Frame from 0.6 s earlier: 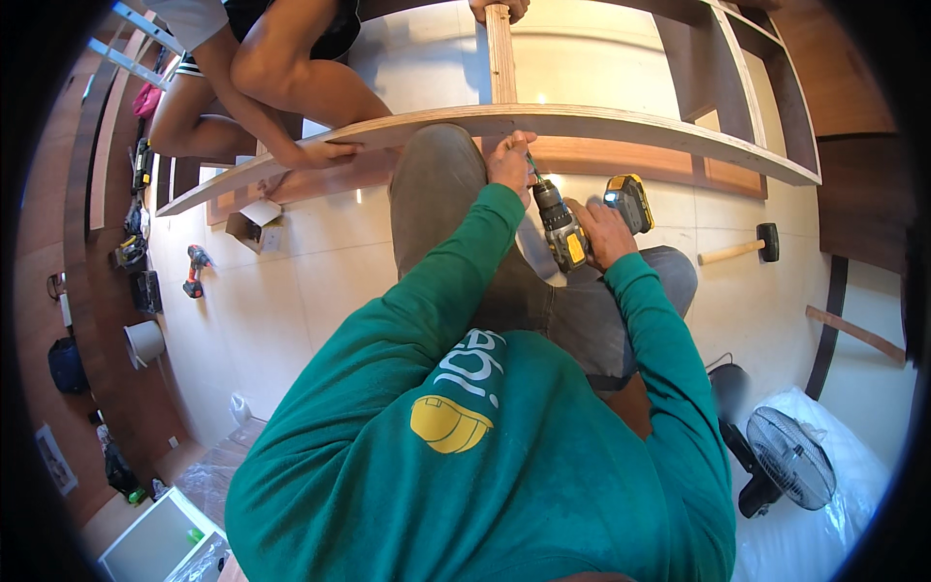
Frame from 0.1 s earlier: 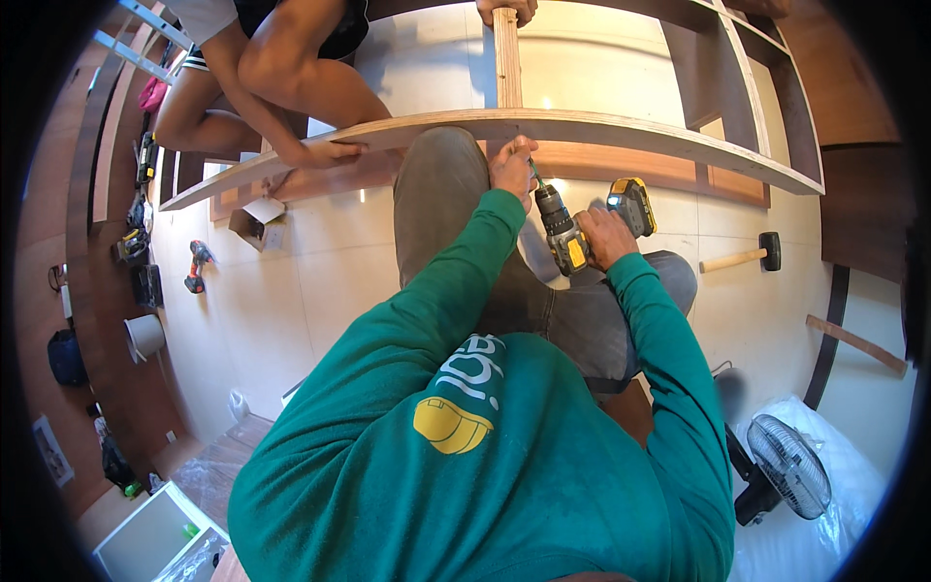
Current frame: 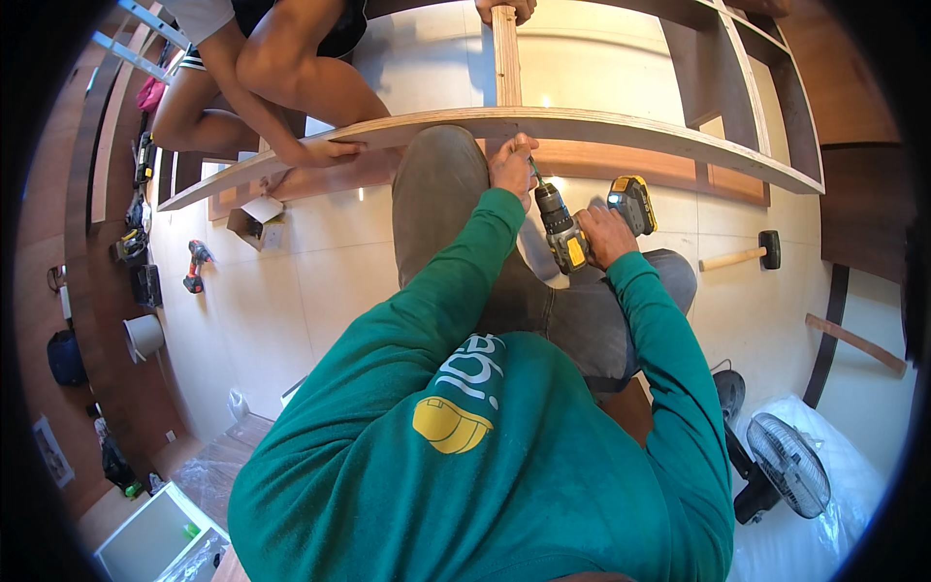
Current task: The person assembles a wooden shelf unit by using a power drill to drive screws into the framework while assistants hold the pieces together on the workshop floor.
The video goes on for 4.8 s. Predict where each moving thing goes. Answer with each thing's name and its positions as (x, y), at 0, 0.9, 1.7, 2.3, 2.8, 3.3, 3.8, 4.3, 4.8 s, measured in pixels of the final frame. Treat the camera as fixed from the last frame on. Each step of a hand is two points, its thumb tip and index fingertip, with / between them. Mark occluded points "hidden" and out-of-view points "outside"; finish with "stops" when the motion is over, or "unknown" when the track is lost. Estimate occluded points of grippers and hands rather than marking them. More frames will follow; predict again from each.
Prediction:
right hand: (590, 246)/(583, 221) (588, 245)/(579, 219) (588, 243)/(583, 224) (585, 245)/(581, 224) (584, 246)/(580, 224) (584, 247)/(579, 225) (582, 251)/(577, 225) (580, 254)/(576, 225) (570, 262)/(568, 229)

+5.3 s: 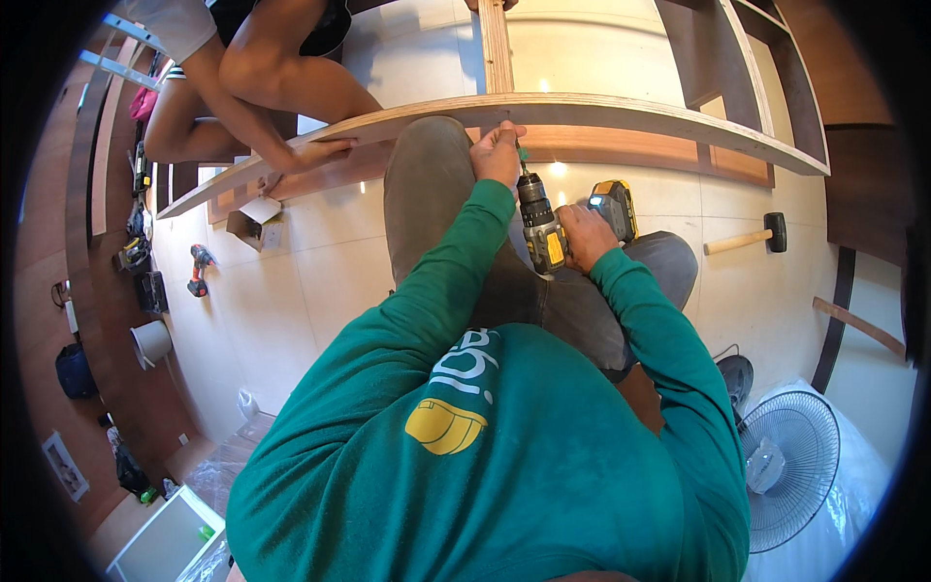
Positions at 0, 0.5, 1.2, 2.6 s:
left hand: (510, 123)/(521, 133) (510, 124)/(523, 132) (506, 121)/(521, 134) (548, 186)/(532, 197)

